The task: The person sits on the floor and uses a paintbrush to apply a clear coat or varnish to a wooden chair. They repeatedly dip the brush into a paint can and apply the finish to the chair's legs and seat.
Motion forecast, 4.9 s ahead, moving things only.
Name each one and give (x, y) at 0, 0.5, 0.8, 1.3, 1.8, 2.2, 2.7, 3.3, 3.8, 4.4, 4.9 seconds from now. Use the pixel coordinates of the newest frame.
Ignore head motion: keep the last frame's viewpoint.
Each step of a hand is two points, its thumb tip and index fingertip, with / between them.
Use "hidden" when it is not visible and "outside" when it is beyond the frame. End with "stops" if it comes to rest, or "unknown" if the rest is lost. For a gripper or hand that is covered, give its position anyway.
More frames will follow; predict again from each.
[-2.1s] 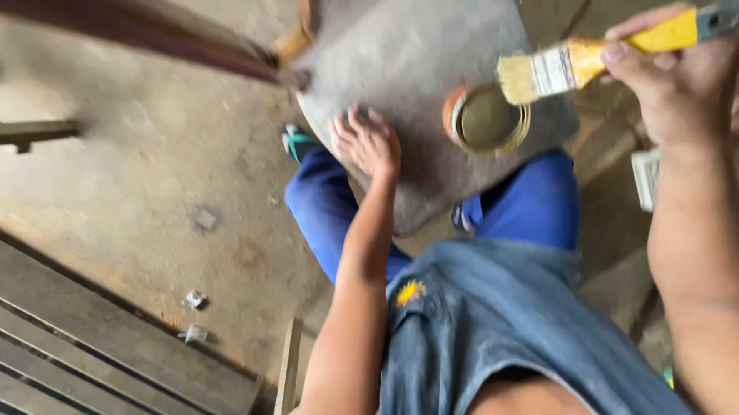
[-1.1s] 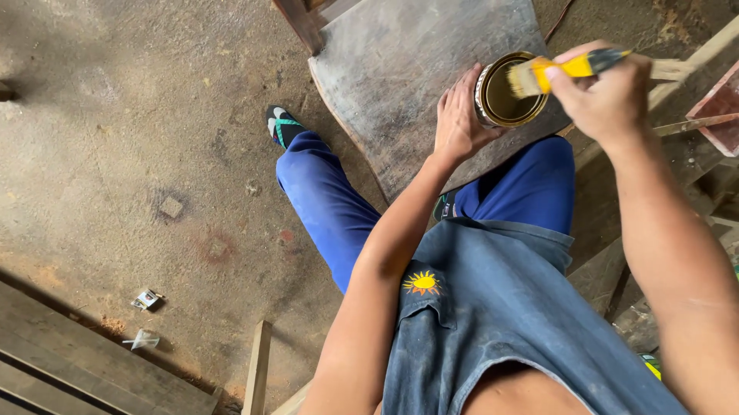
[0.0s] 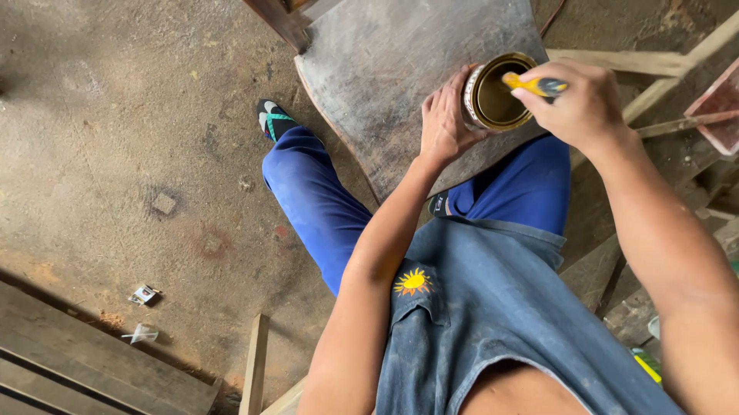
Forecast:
yellow-handled paintbrush: (528, 84) (610, 75) (658, 22) outside outside outside outside hidden hidden outside outside
left hand: (500, 133)/(467, 69) (496, 134)/(466, 71) (426, 108)/(400, 77) (405, 91)/(382, 71) stops
right hand: (517, 88)/(528, 77) (608, 60)/(619, 58) (699, 4)/outside outside outside outside outside outside outside outside outside

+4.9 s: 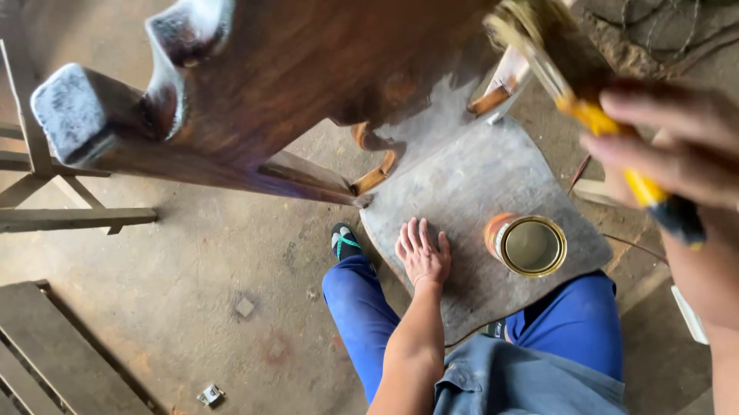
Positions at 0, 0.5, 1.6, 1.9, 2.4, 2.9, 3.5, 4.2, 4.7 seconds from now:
yellow-handled paintbrush: (595, 119) (520, 147) (445, 190) (436, 208) (438, 196) (517, 220) (541, 256) (583, 263) (575, 278)
left hand: (443, 235)/(423, 220) (443, 235)/(423, 221) (443, 235)/(423, 222) (443, 235)/(424, 220) (442, 235)/(423, 220) (443, 239)/(425, 224) (529, 289)/(489, 232) (534, 274)/(499, 224) (532, 271)/(499, 225)
right hand: (635, 192)/(591, 142) (517, 158)/(519, 163) (467, 219)/(445, 208) (452, 218)/(433, 216) (436, 211)/(431, 213) (504, 236)/(509, 224) (529, 256)/(531, 251) (579, 254)/(589, 256) (575, 290)/(577, 285)

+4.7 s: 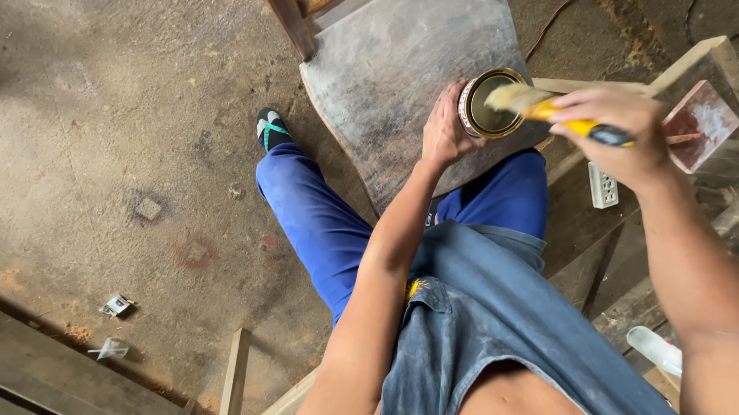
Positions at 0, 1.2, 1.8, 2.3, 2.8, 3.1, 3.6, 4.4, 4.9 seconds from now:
yellow-handled paintbrush: (554, 113) (577, 16) outside outside outside outside (470, 3) (410, 13) outside
open orange varnish can: (493, 105) (472, 128) stops
left hand: (488, 138)/(463, 84) (473, 163)/(441, 107) (358, 112)/(321, 111) (374, 86)/(339, 78) stops
right hand: (549, 129)/(557, 118) (589, 18)/(594, 13) outside outside outside outside/(479, 1) (475, 25)/(468, 23) (413, 21)/(409, 22) outside

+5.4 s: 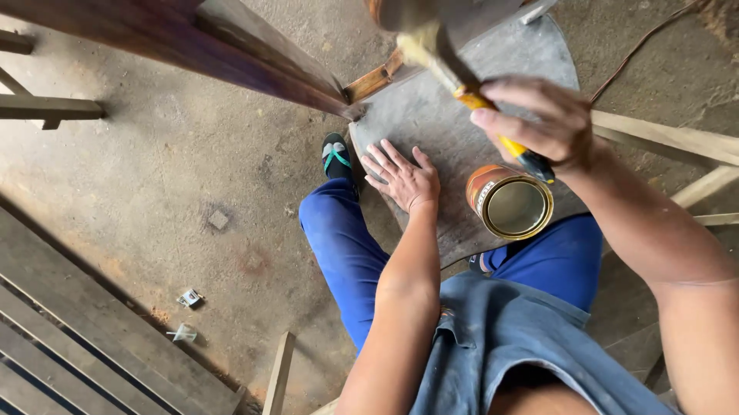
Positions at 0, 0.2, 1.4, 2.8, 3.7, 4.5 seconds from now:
yellow-handled paintbrush: (476, 104) (536, 103) (677, 77) (560, 224) (555, 241) (691, 257)
open orange varnish can: (510, 203) (510, 203) (510, 203) (508, 202) (510, 203) (469, 193)
left hand: (415, 152)/(381, 142) (415, 153)/(381, 144) (417, 148)/(384, 139) (505, 234)/(477, 179) (507, 232)/(477, 182) (488, 222)/(440, 181)
right hand: (478, 115)/(477, 115) (538, 133)/(535, 123) (655, 104)/(649, 90) (552, 218)/(564, 212) (551, 241)/(561, 241) outside/(713, 259)

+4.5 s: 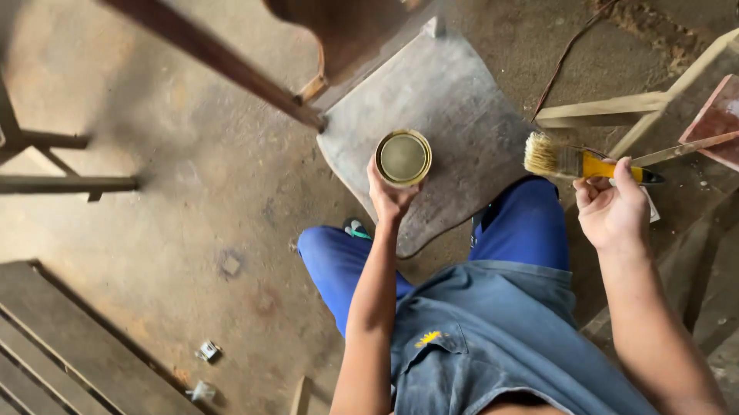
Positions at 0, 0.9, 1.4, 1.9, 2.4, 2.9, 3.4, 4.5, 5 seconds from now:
yellow-handled paintbrush: (589, 166) outside hidden hidden outside outside outside hidden hidden
left hand: (422, 179)/(376, 153) (400, 314)/(364, 307) (424, 297)/(404, 295) (430, 305)/(414, 303) (439, 302)/(422, 302) (508, 286)/(489, 290) (517, 303)/(515, 302) (367, 237)/(357, 241) (372, 215)/(368, 224)
right hand: (625, 158)/(607, 163) outside unknown

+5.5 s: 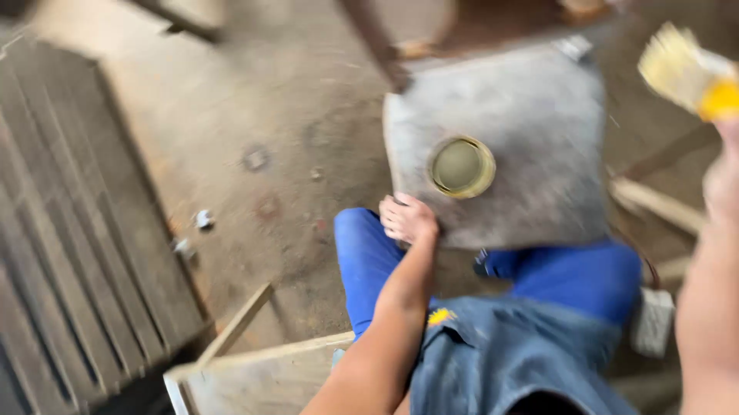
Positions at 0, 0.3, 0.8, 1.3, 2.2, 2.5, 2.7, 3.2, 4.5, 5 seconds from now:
yellow-handled paintbrush: (710, 92) outside (685, 45) (680, 58) (636, 70) (628, 75) (624, 83) (620, 81) (550, 101) (529, 106)
right hand: (725, 111)/(736, 83) outside (680, 55)/(676, 57) (662, 61)/(680, 64) (628, 86)/(628, 83) (630, 79)/(618, 80) (623, 83)/(616, 91) (613, 83)/(617, 88) (541, 102)/(557, 106) (523, 111)/(533, 106)

